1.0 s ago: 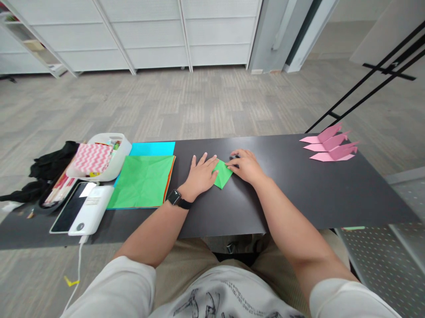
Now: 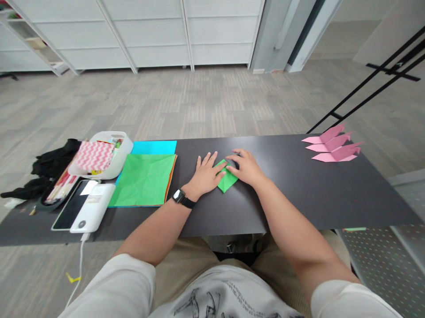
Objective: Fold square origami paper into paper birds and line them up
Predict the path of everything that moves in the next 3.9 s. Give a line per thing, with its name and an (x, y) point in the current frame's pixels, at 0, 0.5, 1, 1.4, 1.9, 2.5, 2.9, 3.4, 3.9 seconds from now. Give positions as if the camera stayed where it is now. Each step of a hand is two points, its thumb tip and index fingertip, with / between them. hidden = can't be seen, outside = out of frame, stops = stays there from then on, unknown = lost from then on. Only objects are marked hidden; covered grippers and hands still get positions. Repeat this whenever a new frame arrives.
folded green origami paper: (225, 176) (226, 176) (228, 175) (232, 173) (234, 171) (230, 171) (224, 166) (221, 163) (224, 168)
left hand: (224, 173)/(226, 163) (222, 172)/(223, 162) (219, 169)/(224, 161) (217, 170)/(223, 165) (222, 170)/(221, 169) (229, 185)/(230, 175) (223, 172)/(225, 171) (218, 171)/(225, 166) (221, 174)/(228, 172)
right hand: (228, 167)/(225, 159) (229, 169)/(224, 159) (228, 168)/(226, 159) (233, 166)/(232, 157) (234, 165)/(233, 156) (231, 165)/(230, 156) (241, 158)/(236, 154) (237, 162)/(231, 160) (235, 163)/(229, 163)

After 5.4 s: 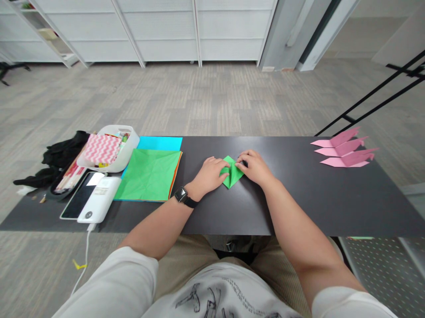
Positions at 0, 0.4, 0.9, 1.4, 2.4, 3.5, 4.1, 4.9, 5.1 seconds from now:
right hand: (237, 164)/(236, 164) (236, 164)/(236, 164) (236, 165)/(236, 165) (235, 165)/(235, 165) (235, 164)/(236, 164) (234, 161)/(234, 161) (232, 170)/(232, 162) (230, 181)/(231, 162) (230, 182)/(231, 162)

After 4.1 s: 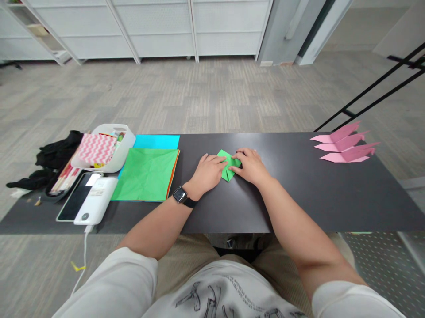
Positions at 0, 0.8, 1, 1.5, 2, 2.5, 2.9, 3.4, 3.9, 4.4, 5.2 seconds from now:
left hand: (222, 169)/(230, 165) (226, 171)/(230, 165) (226, 171)/(230, 165) (224, 167)/(229, 160) (219, 166)/(223, 156) (222, 164)/(226, 158) (222, 167)/(226, 167) (223, 166)/(223, 165) (219, 163)/(219, 163) stops
right hand: (231, 168)/(231, 159) (229, 179)/(230, 159) (229, 180)/(230, 159) (231, 164)/(229, 159) (240, 162)/(236, 157) (240, 162)/(235, 157) (239, 164)/(232, 161) (236, 168)/(229, 166) (232, 171)/(227, 167) (231, 172)/(225, 169) (231, 173)/(230, 170)

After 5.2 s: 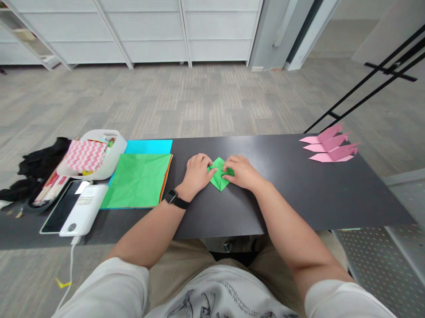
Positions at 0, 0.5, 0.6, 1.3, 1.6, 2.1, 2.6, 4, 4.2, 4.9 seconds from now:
folded green origami paper: (219, 173) (221, 170) (224, 170) (223, 168) (223, 169) (224, 168) (225, 166) (226, 168) (221, 172) (222, 174)
left hand: (214, 169)/(211, 166) (217, 169)/(217, 165) (218, 170)/(220, 168) (218, 173)/(221, 171) (214, 168)/(218, 167) (217, 171)/(222, 170) (220, 178)/(226, 179) (220, 172)/(221, 170) (215, 167)/(216, 163) (216, 171)/(216, 163)
right hand: (224, 176)/(223, 173) (226, 173)/(221, 168) (227, 172)/(222, 167) (227, 169)/(221, 164) (227, 169)/(221, 164) (227, 168)/(221, 164) (230, 166)/(223, 162) (229, 167)/(223, 163) (226, 173)/(219, 168) (228, 166)/(225, 162)

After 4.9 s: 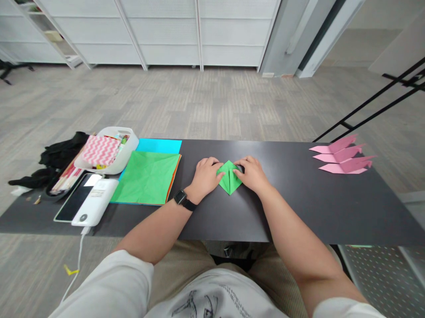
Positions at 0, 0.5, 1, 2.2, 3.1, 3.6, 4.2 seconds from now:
left hand: (223, 174)/(224, 166) (222, 172)/(221, 171) (224, 174)/(223, 172) (221, 173)/(226, 175) (225, 183)/(233, 177) stops
right hand: (235, 170)/(233, 166) (236, 171)/(233, 167) (232, 173)/(230, 173) (238, 172)/(230, 173) (238, 175)/(229, 173) (251, 169)/(242, 168) (242, 169)/(234, 168)

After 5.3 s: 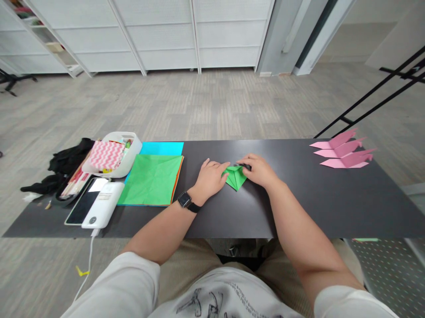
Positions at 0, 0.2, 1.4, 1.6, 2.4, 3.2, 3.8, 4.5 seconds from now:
folded green origami paper: (235, 177) (235, 178) (230, 174) (230, 174) (232, 168) (231, 165) stops
left hand: (227, 174)/(230, 165) (228, 173)/(230, 164) (231, 175)/(228, 164) (228, 175)/(228, 163) (226, 174)/(230, 170) (228, 174)/(230, 173) stops
right hand: (246, 168)/(236, 163) (241, 170)/(234, 168) (236, 170)/(238, 171) (237, 172)/(234, 168) (239, 169)/(237, 161) (240, 167)/(233, 166) (239, 176)/(235, 170) (241, 172)/(238, 173)

